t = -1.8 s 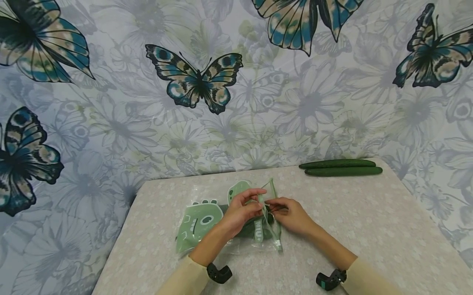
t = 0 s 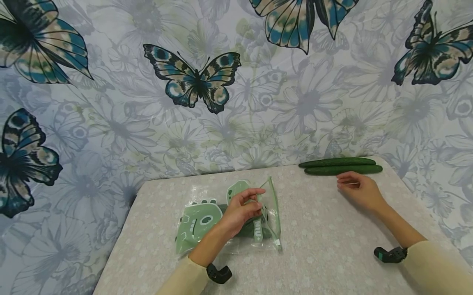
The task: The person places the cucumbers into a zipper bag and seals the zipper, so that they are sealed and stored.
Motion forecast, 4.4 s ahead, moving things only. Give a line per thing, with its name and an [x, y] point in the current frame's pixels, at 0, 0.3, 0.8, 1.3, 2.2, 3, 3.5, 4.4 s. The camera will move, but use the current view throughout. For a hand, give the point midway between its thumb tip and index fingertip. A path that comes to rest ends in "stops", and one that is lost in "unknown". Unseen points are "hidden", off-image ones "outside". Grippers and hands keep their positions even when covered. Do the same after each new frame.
long green cucumber: [344, 170] [344, 170] [343, 170] [342, 171] [348, 180] [347, 180] [336, 188] [302, 194]
right hand: [331, 181] [346, 173] [363, 171] [362, 171] [368, 186] [369, 184] [361, 190] [323, 192]

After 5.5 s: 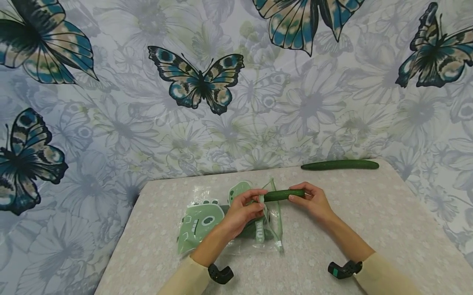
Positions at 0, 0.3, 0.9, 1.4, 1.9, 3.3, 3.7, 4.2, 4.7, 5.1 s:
long green cucumber: [267, 196] [259, 197] [259, 196] [255, 192] [251, 193] [241, 198] stops
right hand: [283, 193] [275, 193] [284, 197] [281, 192] [275, 191] [264, 193] [258, 193] [258, 198] [264, 199] [302, 187]

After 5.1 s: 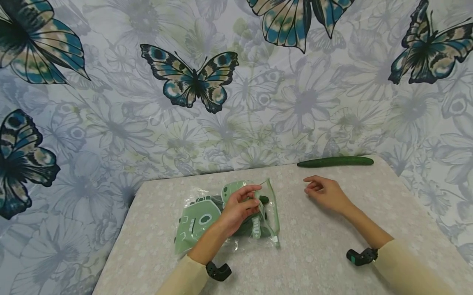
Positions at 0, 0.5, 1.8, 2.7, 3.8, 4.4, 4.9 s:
long green cucumber: [336, 161] [336, 161] [334, 164] [329, 172] [300, 190] [273, 189] [256, 189]
right hand: [298, 185] [340, 165] [357, 170] [359, 175] [327, 191] [299, 191] [280, 189]

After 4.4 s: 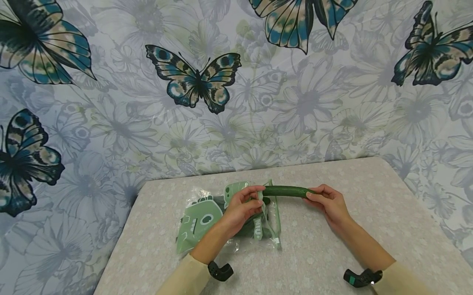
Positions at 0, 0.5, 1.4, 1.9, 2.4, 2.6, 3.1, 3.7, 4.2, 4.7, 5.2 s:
long green cucumber: [276, 190] [258, 190] [242, 190] [240, 191] [234, 192] stops
left hand: [257, 195] [257, 194] [255, 193] [256, 193] [255, 194] [256, 194] [256, 195] [266, 197] [264, 198] [256, 227] [255, 249]
right hand: [301, 193] [282, 191] [263, 189] [267, 191] [259, 189] [260, 191] [261, 192] [290, 199] [290, 209] [283, 231] [272, 249]

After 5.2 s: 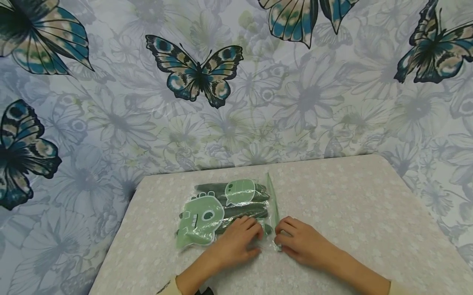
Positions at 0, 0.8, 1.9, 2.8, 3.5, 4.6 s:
right hand: [273, 245] [271, 240] [273, 215] [271, 201] [269, 193] [269, 180]

